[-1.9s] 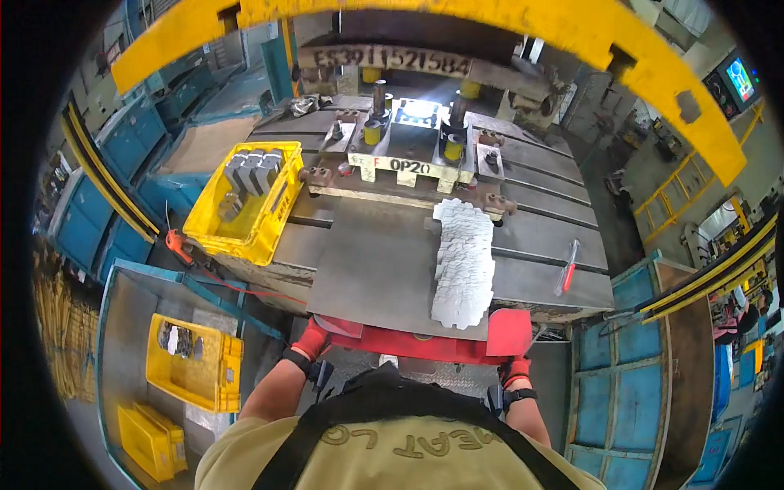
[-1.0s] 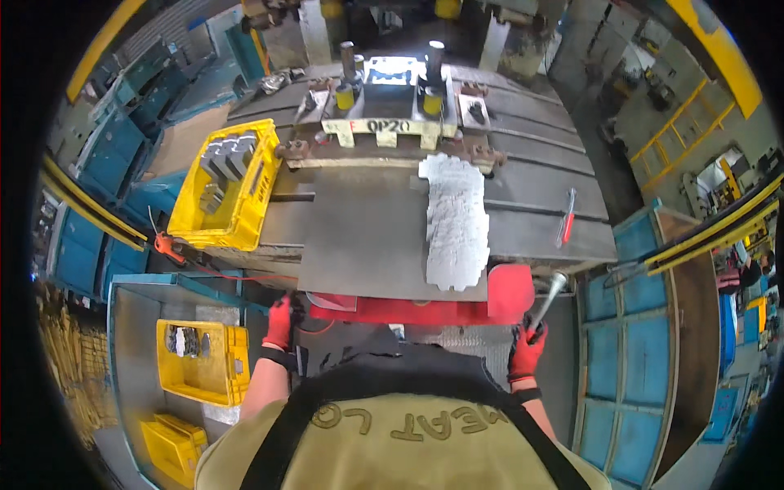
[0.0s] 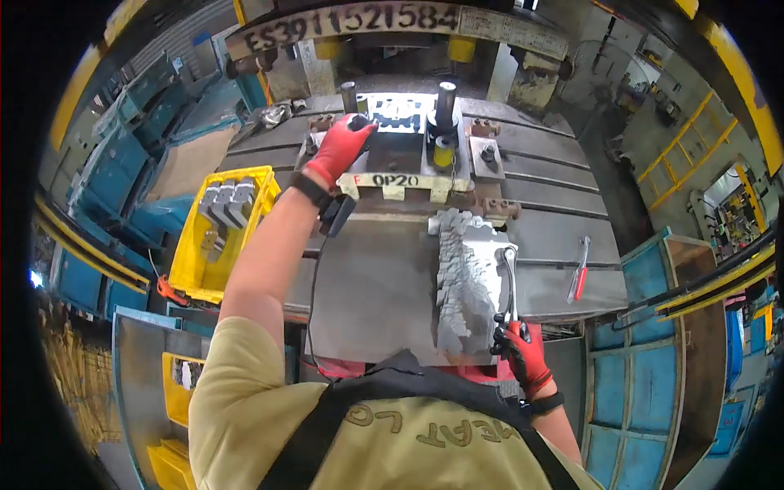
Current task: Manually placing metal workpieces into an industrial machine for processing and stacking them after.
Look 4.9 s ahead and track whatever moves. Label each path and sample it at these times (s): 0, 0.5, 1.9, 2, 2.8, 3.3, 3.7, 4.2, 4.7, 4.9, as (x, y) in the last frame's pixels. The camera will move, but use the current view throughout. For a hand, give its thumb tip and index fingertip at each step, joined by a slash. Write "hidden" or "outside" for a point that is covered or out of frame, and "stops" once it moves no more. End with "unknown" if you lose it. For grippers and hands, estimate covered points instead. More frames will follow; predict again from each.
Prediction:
metal pickup wand: (512, 288) (499, 297) (488, 291) (486, 291) (438, 127) (435, 128) (596, 269) hidden hidden hidden
notched metal plate: (397, 111) (398, 112) (372, 285) stops
notched metal plate: (489, 258) (477, 261) (455, 255) (452, 257) (399, 109) stops
left hand: (381, 131)/(375, 128) (388, 116)/(383, 116) (356, 281)/(354, 271) (358, 283)/(354, 272) (288, 306)/(288, 298) (324, 359)/(324, 358) (338, 362)/(344, 357) (350, 350)/(352, 337) (350, 342)/(352, 332) (348, 342)/(353, 332)
right hand: (515, 337)/(517, 333) (502, 344)/(505, 333) (499, 340)/(502, 322) (498, 340)/(500, 323) (462, 140)/(451, 147) (458, 154)/(453, 156) (581, 302)/(583, 293) (541, 351)/(533, 354) (530, 345)/(526, 349) (531, 344)/(525, 350)

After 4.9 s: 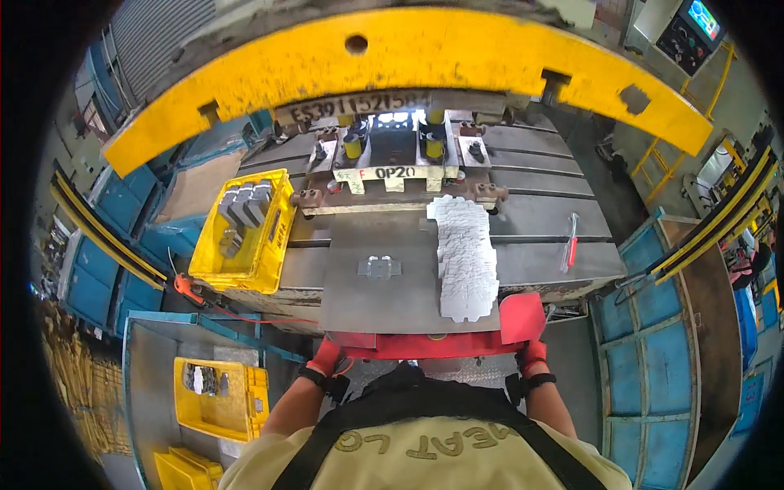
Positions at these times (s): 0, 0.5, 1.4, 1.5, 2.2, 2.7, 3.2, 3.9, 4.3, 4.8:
metal pickup wand: hidden hidden (495, 313) (495, 295) (494, 279) (493, 278) (492, 285) (434, 130) (422, 136) (509, 171)
notched metal plate: (393, 119) (393, 119) (393, 119) (393, 119) (390, 111) (377, 256) (380, 270) (379, 260) stops
notched metal plate: hidden hidden (461, 278) (462, 257) (464, 235) (464, 244) (459, 250) (398, 114) stops
left hand: (358, 340)/(362, 330) (353, 351)/(354, 335) (337, 190)/(347, 189) (357, 159)/(362, 159) (385, 104)/(385, 108) (364, 259)/(365, 255) (379, 283)/(370, 260) (381, 288)/(367, 257) (317, 303)/(321, 300) (327, 352)/(331, 347)
right hand: (537, 333)/(532, 340) (542, 333)/(543, 344) (505, 349)/(508, 347) (506, 333)/(510, 333) (502, 321)/(502, 314) (501, 319)/(505, 317) (503, 324)/(503, 323) (455, 155)/(448, 160) (433, 145)/(427, 153) (519, 210)/(512, 204)

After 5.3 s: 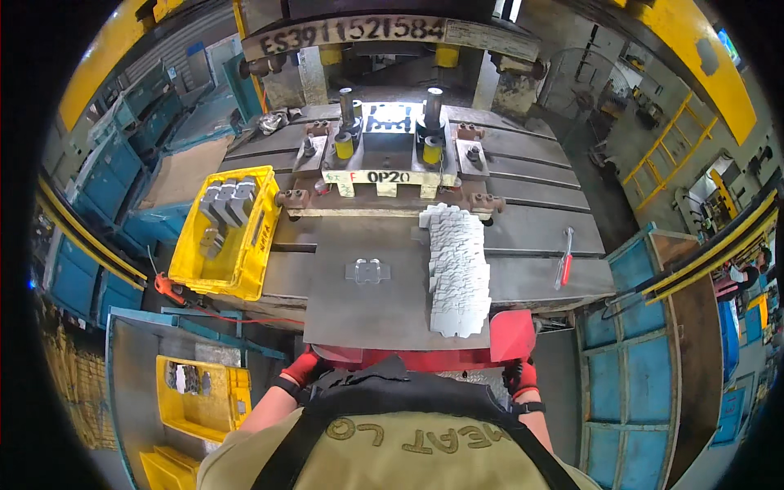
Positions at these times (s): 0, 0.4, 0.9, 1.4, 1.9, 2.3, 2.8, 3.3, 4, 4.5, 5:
metal pickup wand: hidden hidden hidden (547, 347) (479, 349) (489, 309) (479, 299) (491, 298) (484, 295) (432, 140) (416, 133)
notched metal plate: (390, 114) (390, 114) (390, 114) (390, 114) (390, 114) (390, 114) (391, 119) (379, 182) (370, 272) stops
notched metal plate: hidden hidden hidden hidden (451, 320) (458, 279) (450, 269) (465, 262) (452, 261) (396, 121) (385, 118)
left hand: (344, 368)/(348, 352) (344, 348)/(344, 335) (341, 347)/(346, 335) (330, 352)/(327, 335) (282, 280)/(291, 280) (335, 180)/(341, 178) (388, 121)/(381, 117) (363, 178)/(366, 176) (365, 278)/(357, 263) (295, 295)/(300, 293) (297, 342)/(298, 341)
right hand: (534, 354)/(525, 353) (528, 344)/(530, 344) (525, 337)/(529, 343) (525, 363)/(537, 361) (484, 384)/(488, 375) (496, 350)/(500, 350) (490, 340)/(496, 340) (496, 334)/(497, 337) (497, 331)/(496, 333) (457, 168)/(447, 173) (440, 145)/(429, 151)

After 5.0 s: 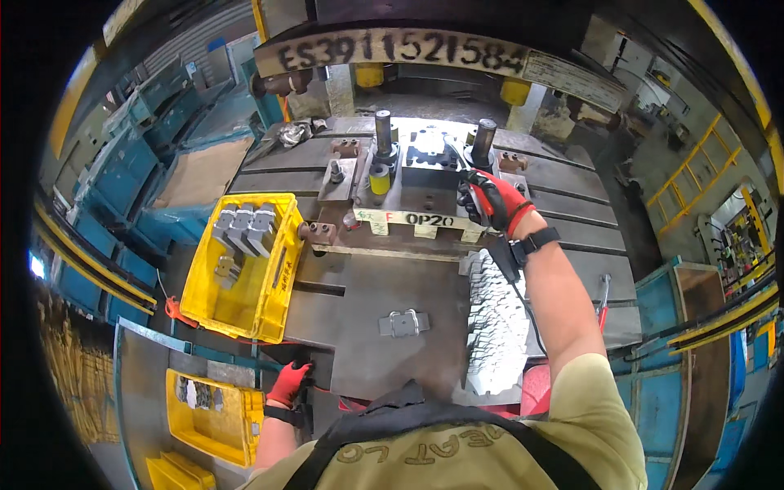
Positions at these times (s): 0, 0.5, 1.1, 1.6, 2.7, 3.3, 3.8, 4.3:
metal pickup wand: (462, 163) (504, 205) hidden hidden (516, 389) (525, 352) (521, 345) (521, 345)
notched metal plate: (429, 143) (435, 139) (435, 139) (435, 139) (435, 139) (435, 139) (435, 142) (418, 241)
left hand: (317, 365)/(317, 363) (325, 364)/(322, 361) (365, 391)/(368, 375) (367, 382)/(367, 369) (304, 338)/(310, 335) (386, 202)/(388, 198) (434, 135)/(421, 130) (400, 231)/(404, 227)
right hand: (488, 180)/(474, 184) (526, 249)/(518, 237) (551, 387)/(543, 391) (545, 379)/(549, 384) (521, 421)/(524, 413) (528, 391)/(526, 388) (523, 385)/(532, 390) (522, 384)/(526, 384)

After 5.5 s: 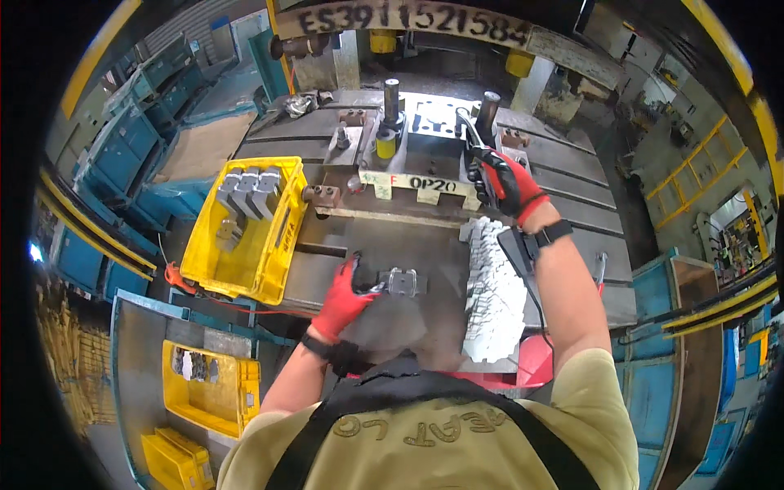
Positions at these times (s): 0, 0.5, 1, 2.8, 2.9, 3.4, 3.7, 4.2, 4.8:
metal pickup wand: (474, 138) (462, 132) (593, 262) (564, 352) (527, 355) (504, 353) (521, 307) stops
notched metal plate: (439, 114) (431, 114) (432, 111) (432, 111) (432, 111) (432, 111) (432, 111) (433, 108) (400, 275)
notched metal plate: hidden hidden hidden hidden hidden (480, 321) (502, 272) stops
left hand: (384, 295)/(366, 261) (312, 331)/(311, 327) (342, 357)/(344, 348) (314, 342)/(316, 337) (300, 321)/(303, 312) (352, 226)/(360, 225) (412, 143)/(406, 137) (421, 95)/(418, 98) (382, 266)/(384, 260)
right hand: (500, 161)/(486, 168) (483, 150)/(477, 166) (578, 298)/(578, 288) (547, 374)/(554, 372) (525, 388)/(530, 379) (507, 389)/(509, 382) (524, 355)/(521, 345) (522, 356)/(524, 349) (521, 354)/(526, 353)

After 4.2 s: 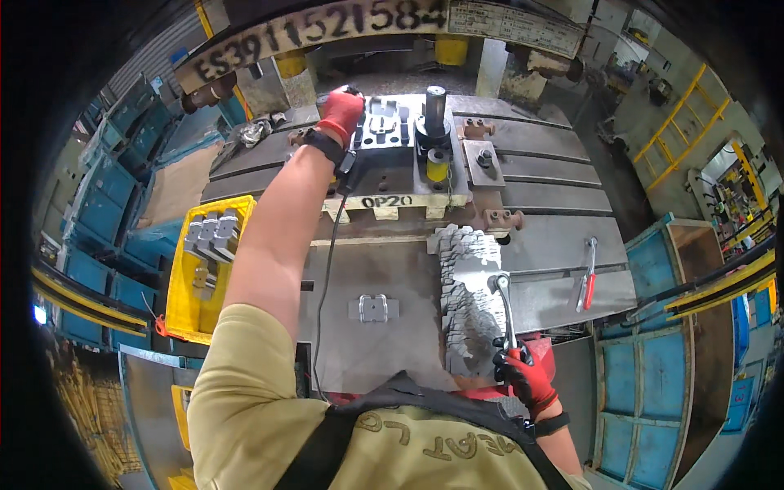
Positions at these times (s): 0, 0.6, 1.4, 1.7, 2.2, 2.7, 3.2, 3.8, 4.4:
metal pickup wand: (508, 314) (506, 312) (437, 149) (418, 136) (417, 135) (424, 134) (582, 350) hidden hidden
notched metal plate: (381, 114) (371, 301) (372, 309) stops
notched metal plate: (477, 283) (473, 282) (382, 131) (373, 125) (378, 123) stops
left hand: (370, 100)/(368, 104) (360, 287)/(361, 280) (306, 347)/(307, 335) (313, 372)/(311, 360) (315, 353)/(319, 347) (322, 359)/(326, 355) (355, 385)/(359, 371) (355, 365)/(354, 352) (350, 356)/(354, 346)
right hand: (516, 360)/(518, 352) (515, 357)/(520, 355) (468, 189)/(456, 188) (441, 149)/(435, 160) (428, 151)/(425, 162) (447, 170)/(442, 176) (576, 359)/(572, 362) (529, 364)/(532, 361) (537, 346)/(531, 355)

